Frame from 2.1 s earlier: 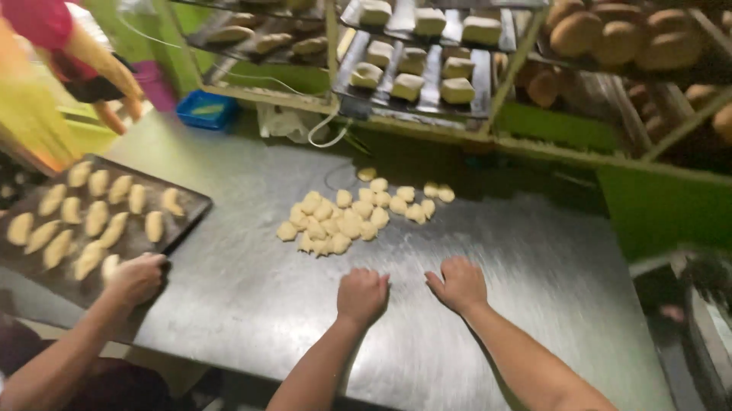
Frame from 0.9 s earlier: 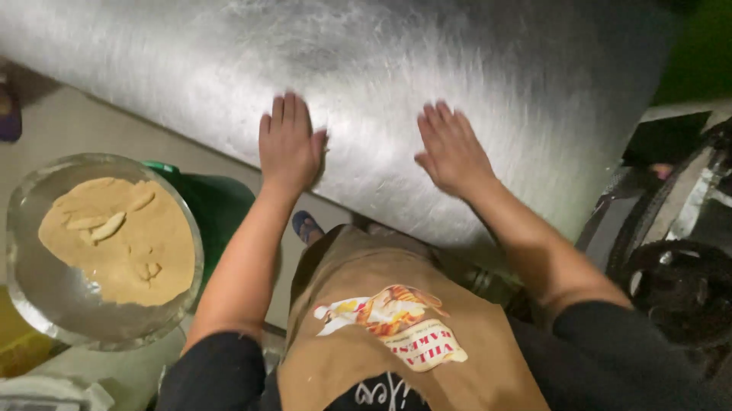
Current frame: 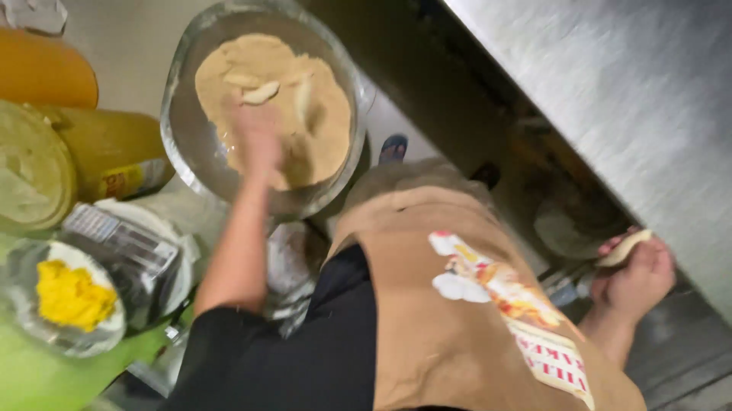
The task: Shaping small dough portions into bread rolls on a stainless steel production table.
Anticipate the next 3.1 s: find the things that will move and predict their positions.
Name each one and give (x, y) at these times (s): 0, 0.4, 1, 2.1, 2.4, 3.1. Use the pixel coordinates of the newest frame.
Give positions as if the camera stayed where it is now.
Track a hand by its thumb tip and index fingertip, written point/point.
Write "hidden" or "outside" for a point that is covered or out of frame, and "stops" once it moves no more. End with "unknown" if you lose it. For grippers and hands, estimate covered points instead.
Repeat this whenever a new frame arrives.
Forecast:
small dough roll: (623, 248) (527, 269) (544, 140) hidden hidden hidden
right hand: (644, 238)/(637, 244) (522, 269)/(528, 255) (548, 151)/(541, 140) outside outside outside

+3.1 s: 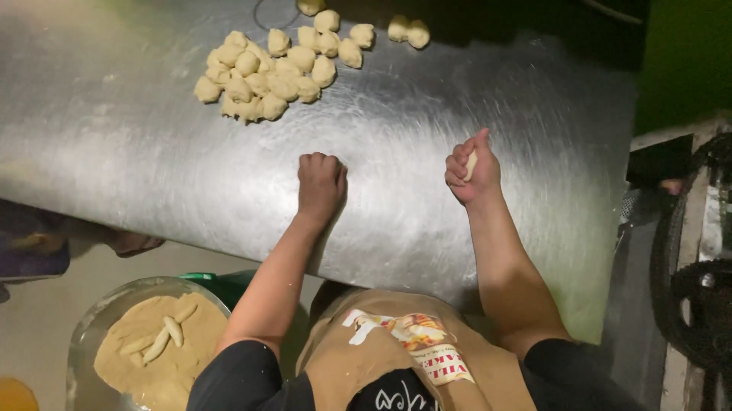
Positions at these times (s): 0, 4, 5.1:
small dough portion: (470, 166) hidden (416, 203)
left hand: (345, 168)/(336, 168) (636, 225)/(616, 216) (419, 204)/(417, 192)
right hand: (490, 128)/(468, 153) outside (464, 178)/(412, 188)

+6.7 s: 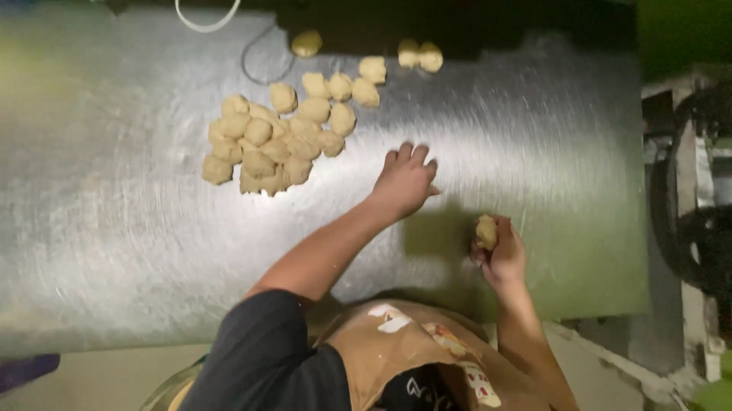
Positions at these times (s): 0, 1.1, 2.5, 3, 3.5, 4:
small dough portion: (486, 232) (518, 247) (464, 208) hidden hidden hidden
small dough portion: (340, 87) hidden (341, 255) hidden hidden hidden
left hand: (435, 192)/(430, 164) (408, 127)/(395, 136) (330, 253)/(328, 241) (379, 214)/(332, 201) (356, 244)/(355, 255) (378, 280)/(353, 256)
right hand: (506, 218)/(480, 221) (526, 247)/(514, 242) (459, 210)/(459, 191) (452, 229)/(449, 199) (442, 188)/(439, 184) (480, 233)/(475, 208)

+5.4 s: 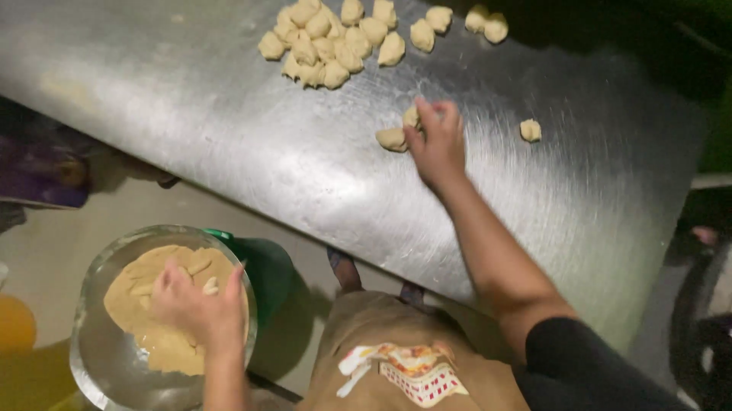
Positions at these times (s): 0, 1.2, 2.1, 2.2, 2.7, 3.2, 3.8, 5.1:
small dough portion: (392, 139) hidden (368, 219) (387, 227) (406, 224) (166, 271) hidden hidden
small dough portion: (412, 118) hidden (489, 214) (484, 219) (466, 211) (188, 262) hidden hidden
small dough portion: (391, 49) (391, 49) (391, 49) (391, 49) (391, 49) (384, 47) (424, 168) hidden
left hand: (260, 266)/(198, 251) (376, 119)/(356, 142) (356, 206)/(341, 188) (378, 217)/(357, 187) (406, 227)/(396, 211) (259, 207)/(207, 188) (334, 168)/(317, 149) (345, 128)/(335, 136)
right hand: (402, 138)/(410, 117) (419, 131)/(443, 144) (490, 212)/(504, 188) (478, 214)/(496, 183) (447, 214)/(450, 199) (378, 65)/(394, 32) (425, 157)/(433, 151) (343, 116)/(358, 116)

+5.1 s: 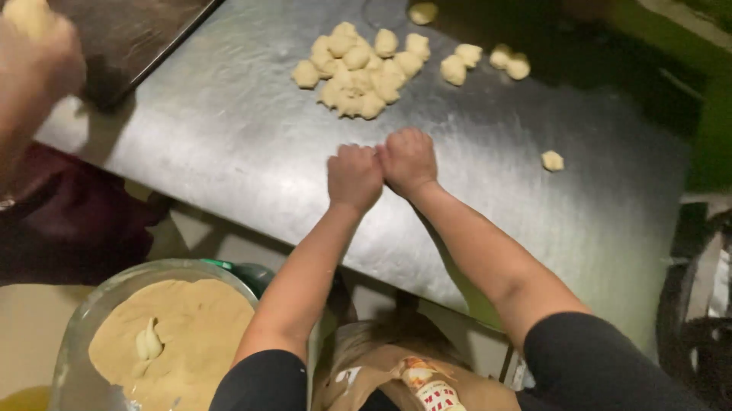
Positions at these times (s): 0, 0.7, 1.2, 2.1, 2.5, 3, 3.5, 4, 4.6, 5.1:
small dough portion: hidden (450, 209) (473, 178) (148, 336) hidden hidden hidden hidden hidden hidden
small dough portion: hidden (389, 235) (436, 201) (141, 342) hidden hidden hidden hidden hidden hidden
small dough portion: hidden hidden hidden (343, 106) (478, 178) hidden hidden hidden (459, 190) (431, 165)
small dough portion: hidden hidden hidden hidden hidden hidden hidden hidden (336, 227) (370, 165)
left hand: (383, 162)/(369, 168) (389, 232)/(373, 236) (431, 184)/(396, 163) (282, 242)/(239, 227) (342, 109)/(342, 107) (389, 163)/(365, 170) (387, 150)/(372, 169) (399, 214)/(371, 192) (397, 246)/(383, 242) (404, 158)/(367, 145)
right hand: (379, 149)/(393, 149) (439, 217)/(446, 200) (460, 151)/(465, 126) (339, 114)/(345, 98) (477, 175)/(471, 163) (450, 150)/(455, 123) (425, 137)/(449, 152) (454, 176)/(464, 153) (496, 218)/(502, 208) (451, 157)/(460, 130)

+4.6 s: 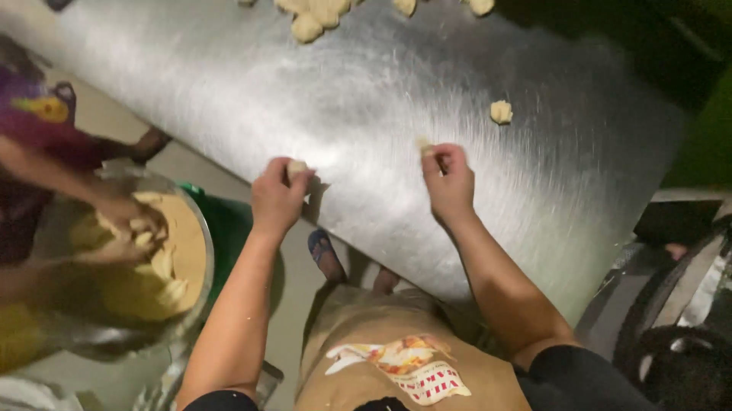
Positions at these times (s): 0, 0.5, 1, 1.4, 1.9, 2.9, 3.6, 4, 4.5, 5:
small dough portion: (427, 150) (401, 118) (260, 210) (139, 247) (139, 247) (139, 247) (139, 247) hidden hidden hidden
small dough portion: (296, 170) (338, 111) (245, 204) (129, 241) (129, 241) (129, 241) (129, 241) hidden hidden hidden
small dough portion: (307, 29) (307, 29) (307, 29) (310, 56) (417, 139) hidden hidden (406, 151) (396, 213) (391, 196)
small dough portion: hidden hidden hidden hidden hidden hidden (302, 187) (314, 155) (348, 199) (333, 204)
left hand: (308, 178)/(297, 173) (329, 87)/(296, 71) (220, 203)/(193, 187) (208, 88)/(174, 60) (402, 150)/(412, 146) (343, 123)/(320, 114) (310, 197)/(302, 165) (326, 151)/(306, 128) (351, 177)/(342, 146) (339, 211)/(332, 195)
right hand: (422, 167)/(432, 158) (387, 96)/(399, 66) (258, 140)/(259, 121) (305, 70)/(310, 62) (433, 137)/(434, 131) (372, 126)/(404, 103) (382, 196)/(403, 162) (396, 153)/(423, 120) (390, 203)/(397, 172) (376, 217)/(374, 203)

